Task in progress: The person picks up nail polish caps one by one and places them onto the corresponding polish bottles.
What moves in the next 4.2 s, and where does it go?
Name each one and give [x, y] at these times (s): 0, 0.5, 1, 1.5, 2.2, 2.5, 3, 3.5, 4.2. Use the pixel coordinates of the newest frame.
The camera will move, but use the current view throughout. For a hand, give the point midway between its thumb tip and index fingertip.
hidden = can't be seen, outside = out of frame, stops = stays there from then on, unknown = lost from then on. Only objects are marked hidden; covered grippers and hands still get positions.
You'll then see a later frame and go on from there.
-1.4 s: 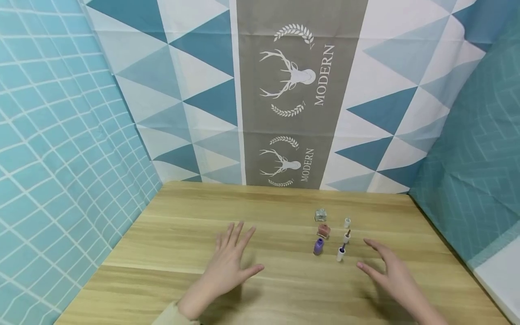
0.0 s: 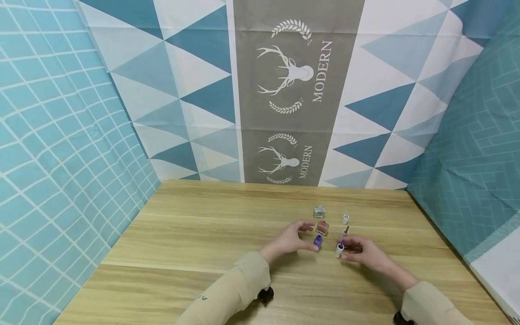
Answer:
purple nail polish bottle: [318, 243] [319, 241] [318, 241] [317, 242] [313, 244] [311, 243] [308, 236] [300, 232] [283, 234]
white cap with purple brush: [340, 250] [340, 249] [339, 249] [340, 249] [341, 244] [342, 237] [345, 226] [349, 217] [346, 205]
left hand: [313, 238] [317, 244] [318, 247] [316, 246] [310, 247] [310, 245] [305, 237] [297, 234] [281, 234]
right hand: [337, 250] [334, 252] [334, 253] [335, 253] [336, 247] [337, 240] [340, 229] [344, 219] [340, 208]

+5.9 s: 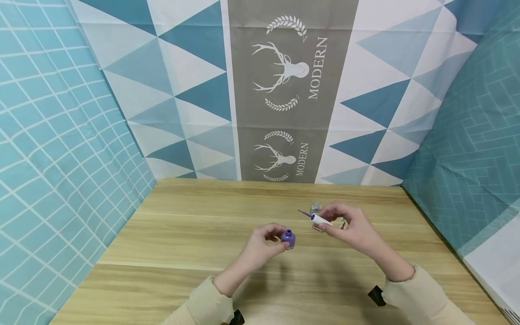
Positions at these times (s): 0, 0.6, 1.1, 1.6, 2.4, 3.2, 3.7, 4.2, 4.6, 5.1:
purple nail polish bottle: [288, 239] [289, 239] [289, 239] [290, 239] [292, 239] [296, 241] stops
white cap with purple brush: [320, 221] [320, 223] [318, 223] [317, 223] [315, 224] [309, 225] [306, 225] [304, 223] stops
left hand: [285, 241] [287, 241] [287, 240] [289, 240] [291, 242] [295, 241] [296, 240] stops
right hand: [316, 223] [314, 225] [312, 226] [311, 226] [308, 229] [303, 228] [302, 227] stops

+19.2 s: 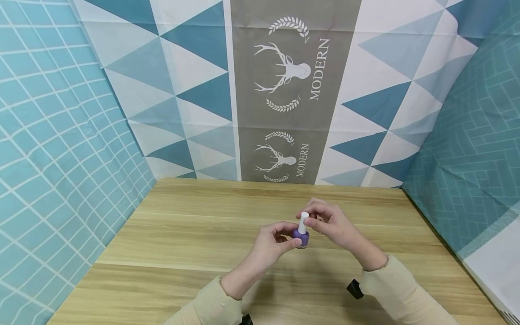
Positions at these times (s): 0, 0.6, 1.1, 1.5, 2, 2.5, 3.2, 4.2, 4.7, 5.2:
purple nail polish bottle: [301, 238] [300, 235] [298, 232] [281, 216] [258, 206] [249, 203] [244, 198] [243, 204] stops
white cap with purple brush: [304, 222] [303, 219] [300, 217] [281, 203] [258, 195] [249, 192] [244, 188] [243, 194] stops
left hand: [298, 236] [297, 234] [295, 230] [278, 215] [254, 206] [245, 201] [239, 198] [238, 204] [236, 205] [234, 207]
right hand: [297, 221] [297, 219] [296, 214] [319, 201] [342, 206] [348, 219] [340, 230] [337, 235] stops

